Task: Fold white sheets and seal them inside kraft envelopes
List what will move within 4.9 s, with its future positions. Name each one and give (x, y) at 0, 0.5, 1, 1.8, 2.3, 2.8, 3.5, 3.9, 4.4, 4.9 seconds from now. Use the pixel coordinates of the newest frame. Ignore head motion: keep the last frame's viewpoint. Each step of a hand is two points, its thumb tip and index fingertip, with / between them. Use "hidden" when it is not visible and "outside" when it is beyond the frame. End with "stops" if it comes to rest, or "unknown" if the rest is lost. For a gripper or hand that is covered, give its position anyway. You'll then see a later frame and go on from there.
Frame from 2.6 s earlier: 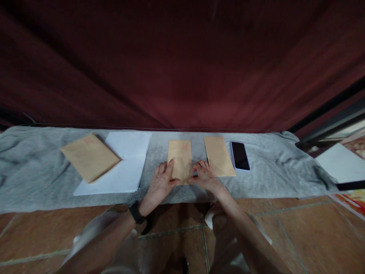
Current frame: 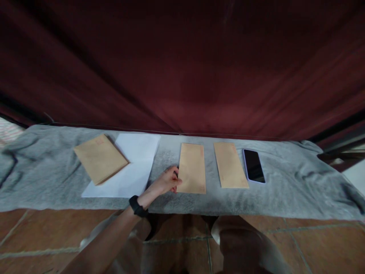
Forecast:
kraft envelope: (192, 167) (192, 167) (192, 168) (192, 167) (193, 168) (193, 168) (201, 162) (212, 159) (196, 163) (193, 164)
left hand: (183, 183)/(179, 177) (184, 183)/(179, 177) (182, 165)/(184, 163) (201, 175)/(206, 164) (200, 214)/(208, 198) (181, 182)/(178, 174) (196, 182)/(195, 171) (209, 181)/(205, 171) (189, 179)/(188, 169) (200, 190)/(203, 176)

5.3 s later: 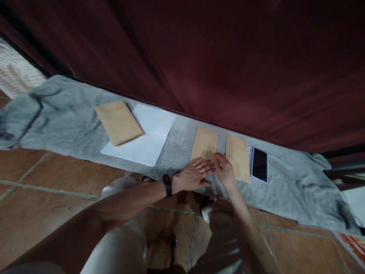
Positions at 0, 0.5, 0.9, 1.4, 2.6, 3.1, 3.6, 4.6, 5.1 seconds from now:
kraft envelope: (204, 148) (202, 148) (202, 148) (202, 149) (209, 142) (204, 144) (207, 155) stops
left hand: (210, 186)/(215, 171) (211, 190)/(213, 173) (210, 190)/(216, 172) (210, 191)/(215, 173) (204, 156)/(206, 148) (199, 152)/(201, 150) (195, 160)/(197, 147) (191, 154)/(196, 153) (198, 158)/(202, 161)
right hand: (215, 160)/(211, 155) (207, 153)/(206, 145) (203, 141)/(206, 133) (197, 147)/(195, 138) (216, 152)/(213, 150) (210, 150)/(205, 145) (209, 146)/(210, 138) (196, 163)/(193, 152) (197, 181)/(191, 173)

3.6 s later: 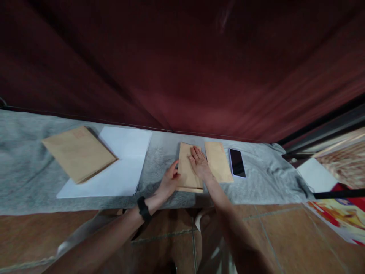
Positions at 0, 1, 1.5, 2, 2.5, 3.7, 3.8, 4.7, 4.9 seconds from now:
kraft envelope: (190, 167) (190, 164) (191, 165) (191, 165) (190, 166) (191, 167) (191, 168) (195, 169) (200, 173)
left hand: (179, 176)/(179, 161) (174, 170)/(179, 167) (182, 172)/(186, 174) (187, 185)/(189, 185) (181, 187)/(181, 188) (177, 187)/(177, 182) (178, 188)/(176, 183) (189, 189)/(184, 188) (204, 199)/(197, 196)
right hand: (190, 158)/(191, 149) (180, 178)/(176, 168) (185, 198)/(177, 191) (189, 188)/(188, 189) (195, 189)/(195, 192) (193, 201)/(197, 186) (194, 201)/(199, 186) (194, 200)/(201, 185) (201, 202)/(199, 189)

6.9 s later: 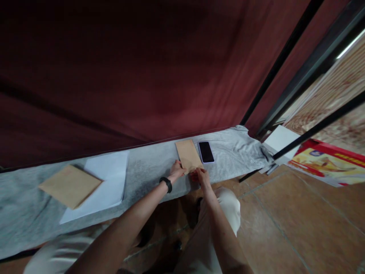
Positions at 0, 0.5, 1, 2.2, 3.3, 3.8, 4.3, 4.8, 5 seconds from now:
right hand: (196, 168)/(195, 172) (195, 170)/(194, 172) (200, 169)/(200, 167) (202, 170)/(199, 169) (196, 171)/(197, 165) (164, 189)/(162, 189) (154, 188)/(150, 192) stops

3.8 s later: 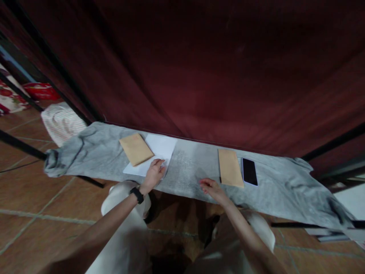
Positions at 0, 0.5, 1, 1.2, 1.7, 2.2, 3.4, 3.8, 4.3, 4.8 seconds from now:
white paper sheet: (156, 155) (156, 155) (157, 156) (157, 157) (157, 156) (177, 167) (194, 166) stops
left hand: (165, 168)/(167, 162) (167, 173)/(163, 164) (163, 179)/(162, 168) (163, 178)/(162, 168) (162, 172)/(163, 173) (195, 191)/(198, 190) (189, 178)/(191, 173) (193, 175)/(194, 166) (199, 161)/(199, 154) (188, 156)/(186, 148)
right hand: (201, 185)/(199, 184) (191, 180)/(187, 181) (190, 180)/(187, 182) (191, 180)/(187, 181) (190, 179)/(187, 181) (192, 169)/(192, 169) (209, 170)/(207, 165) (205, 169)/(206, 160) (199, 172)/(200, 163) (200, 168)/(203, 160)

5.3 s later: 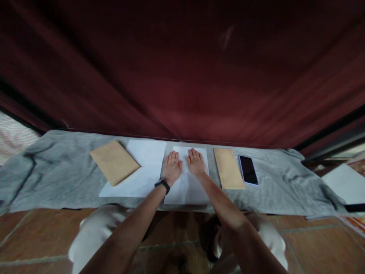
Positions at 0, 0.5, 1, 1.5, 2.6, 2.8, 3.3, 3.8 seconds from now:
left hand: (180, 162)/(177, 154) (181, 162)/(177, 154) (192, 175)/(189, 165) (185, 191)/(184, 178) (185, 206)/(191, 193) (183, 206)/(189, 193) (173, 198)/(179, 192) (172, 196)/(172, 191)
right hand: (187, 158)/(190, 152) (199, 163)/(203, 155) (194, 179)/(193, 168) (198, 182)/(198, 170) (199, 201)/(196, 186) (196, 210)/(192, 191) (207, 200)/(197, 189) (208, 189)/(212, 196)

